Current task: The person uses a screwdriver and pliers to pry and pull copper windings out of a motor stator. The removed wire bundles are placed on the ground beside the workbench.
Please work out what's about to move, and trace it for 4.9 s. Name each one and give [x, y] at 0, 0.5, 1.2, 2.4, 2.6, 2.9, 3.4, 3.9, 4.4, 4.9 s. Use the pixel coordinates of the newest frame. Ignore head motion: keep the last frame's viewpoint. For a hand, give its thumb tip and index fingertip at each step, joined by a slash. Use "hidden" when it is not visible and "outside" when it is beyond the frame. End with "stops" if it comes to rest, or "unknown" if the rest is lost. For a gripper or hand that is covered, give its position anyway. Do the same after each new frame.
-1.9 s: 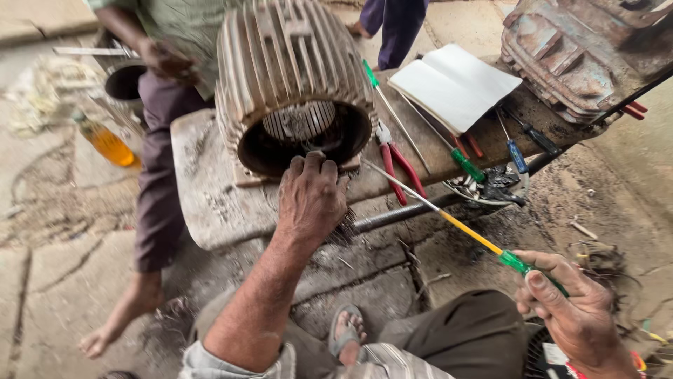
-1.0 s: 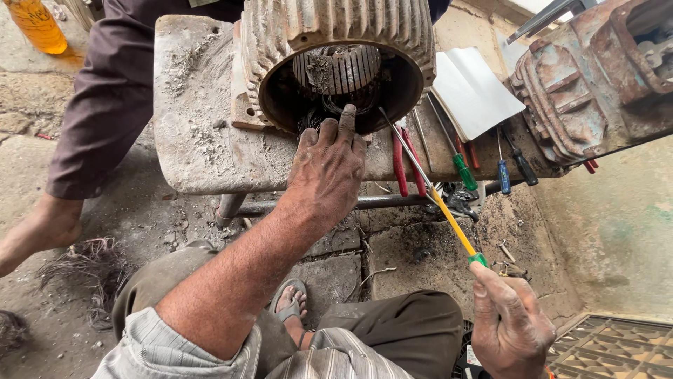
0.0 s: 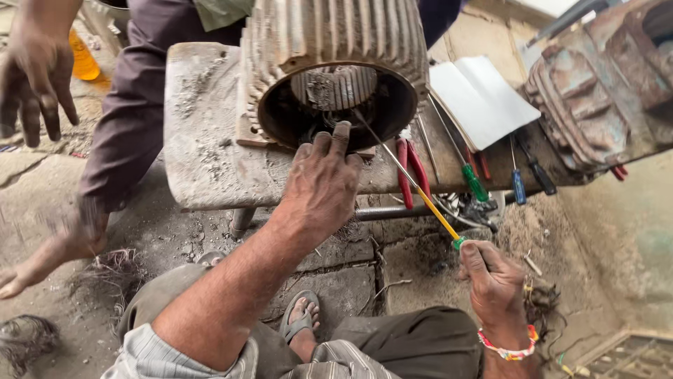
long screwdriver with green handle and yellow shaft: [429, 204] [444, 223] [399, 216] [361, 206] [387, 235] [450, 224] [447, 168] [454, 138] [458, 148] [434, 160]
left hand: [339, 179]/[345, 164] [357, 185]/[345, 163] [349, 186]/[343, 163] [346, 181]/[339, 158] [354, 192]/[345, 165] [353, 195]/[340, 168] [358, 199]/[340, 169] [360, 196]/[341, 166] stops
right hand: [469, 252]/[462, 251] [493, 276]/[488, 267] [441, 244]/[426, 252] [370, 263]/[353, 280] [419, 294]/[408, 291] [504, 290]/[513, 267] [509, 222]/[499, 195] [526, 168]/[518, 148] [530, 184]/[516, 166] [501, 189]/[490, 181]

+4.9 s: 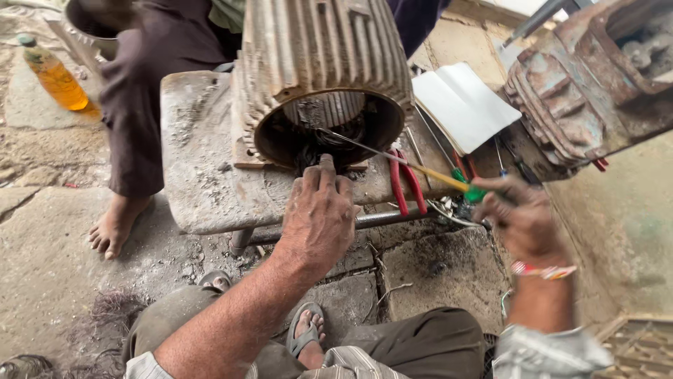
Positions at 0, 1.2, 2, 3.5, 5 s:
long screwdriver with green handle and yellow shaft: [426, 172] [486, 192] [476, 202] [497, 193] [507, 194]
left hand: [355, 208]/[338, 181] [347, 213]/[342, 183] [394, 199]/[386, 155] [451, 177]/[455, 148] [462, 184]/[468, 164]
right hand: [493, 198]/[481, 190] [563, 261]/[551, 233] [534, 255]/[536, 239] [595, 283]/[554, 232] [585, 247]/[606, 224]

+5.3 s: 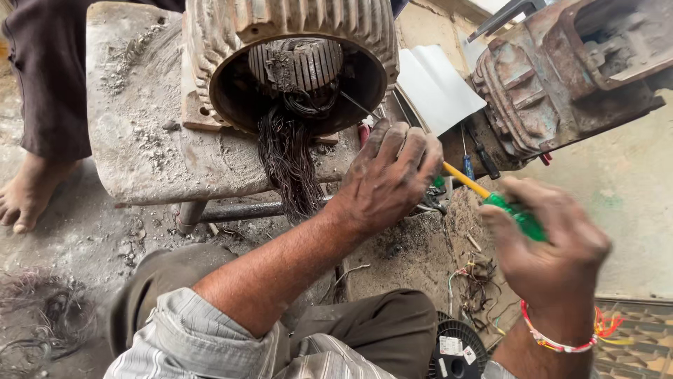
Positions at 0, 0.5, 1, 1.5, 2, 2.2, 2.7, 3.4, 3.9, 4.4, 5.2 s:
long screwdriver with green handle and yellow shaft: [452, 172] [383, 183] [435, 201] [446, 194] [429, 177] [424, 179] [414, 194] [423, 208] [422, 214] [422, 202] [445, 200]
left hand: [421, 159]/[427, 140] [368, 173]/[373, 139] [362, 181]/[366, 131] [354, 189]/[378, 130] [347, 189]/[368, 131] [340, 185]/[358, 128] [346, 160]/[331, 126] [344, 153]/[328, 137] [341, 160]/[332, 133] [338, 166]/[331, 130] [340, 168]/[334, 134]
right hand: [491, 213]/[516, 196] [413, 199]/[395, 213] [484, 248]/[484, 225] [493, 247]/[501, 230] [484, 230]/[480, 207] [476, 239]/[473, 215] [456, 244]/[453, 223] [468, 258]/[461, 240] [474, 262]/[468, 245] [474, 253]/[471, 238] [486, 245]/[492, 231]

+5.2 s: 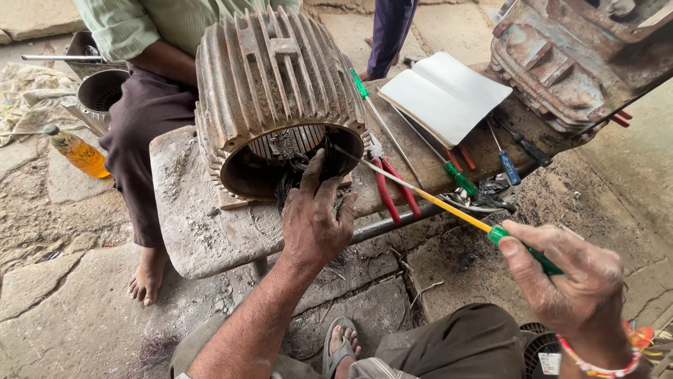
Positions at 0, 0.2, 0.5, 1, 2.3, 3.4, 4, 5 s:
long screwdriver with green handle and yellow shaft: [447, 207] [436, 181] [456, 181] [456, 176] [311, 179] [351, 222] [425, 221] [413, 156]
left hand: [352, 200]/[339, 172] [352, 198]/[340, 173] [355, 198]/[341, 171] [351, 199]/[340, 169] [364, 208]/[343, 172] [363, 227]/[353, 206] [323, 183]/[280, 152] [349, 183]/[300, 149]
right hand: [502, 243]/[503, 228] [501, 213]/[506, 193] [533, 208]/[535, 191] [534, 196]/[534, 182] [317, 209]/[326, 187] [379, 285]/[380, 256] [528, 271]/[524, 246] [401, 202]/[419, 183]

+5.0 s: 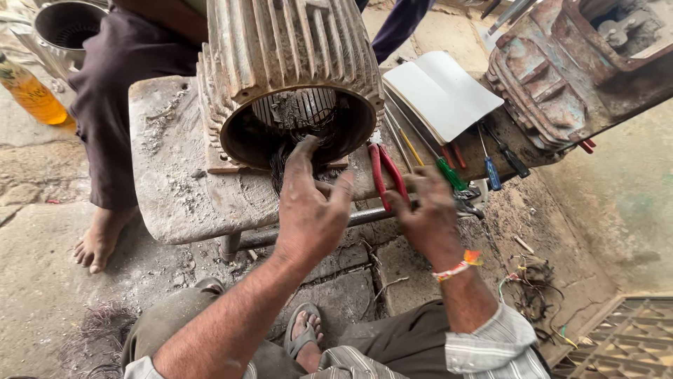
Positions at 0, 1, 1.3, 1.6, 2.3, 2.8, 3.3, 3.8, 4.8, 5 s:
red-handled pliers: [383, 171] [363, 179] [354, 169] [345, 160] [352, 151] [351, 144] [349, 155] [356, 161] [330, 159] [334, 157]
left hand: [350, 166]/[306, 121] [355, 175]/[342, 163] [352, 170]/[341, 150] [346, 169]/[338, 140] [327, 175]/[312, 191] [243, 120]/[243, 134] [238, 119]/[238, 140] [287, 160]/[281, 178] [328, 171]/[322, 156] [327, 174]/[330, 167]
right hand: [390, 196]/[409, 180] [399, 223]/[365, 186] [372, 217]/[352, 191] [361, 203]/[345, 181] [347, 193]/[341, 188] [354, 188]/[352, 184] [353, 189]/[344, 186] [364, 205]/[354, 187] [363, 176]/[350, 170] [349, 190]/[364, 159]

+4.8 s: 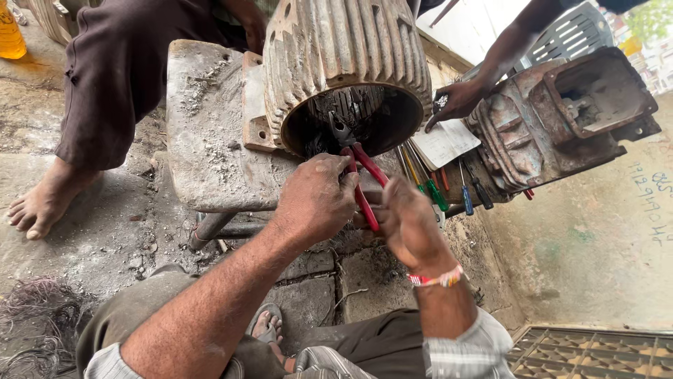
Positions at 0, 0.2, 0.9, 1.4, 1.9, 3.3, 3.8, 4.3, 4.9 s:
red-handled pliers: [356, 164] [357, 164] [360, 153] [356, 155] [359, 150] [361, 155] [368, 142] [368, 141] [404, 207]
left hand: [356, 175]/[347, 160] [352, 177]/[350, 171] [358, 174]/[354, 170] [351, 198]/[353, 176] [352, 203]/[350, 171] [344, 200]/[339, 183] [342, 200]/[334, 177] [340, 197]/[331, 179] [357, 190]/[341, 166]
right hand: [392, 185]/[370, 178] [366, 196]/[387, 170] [365, 216]/[374, 172] [344, 228]/[365, 173] [335, 237]/[351, 167] [373, 183]/[366, 186] [368, 182]/[384, 175] [392, 163]/[389, 174] [439, 241]/[435, 256]

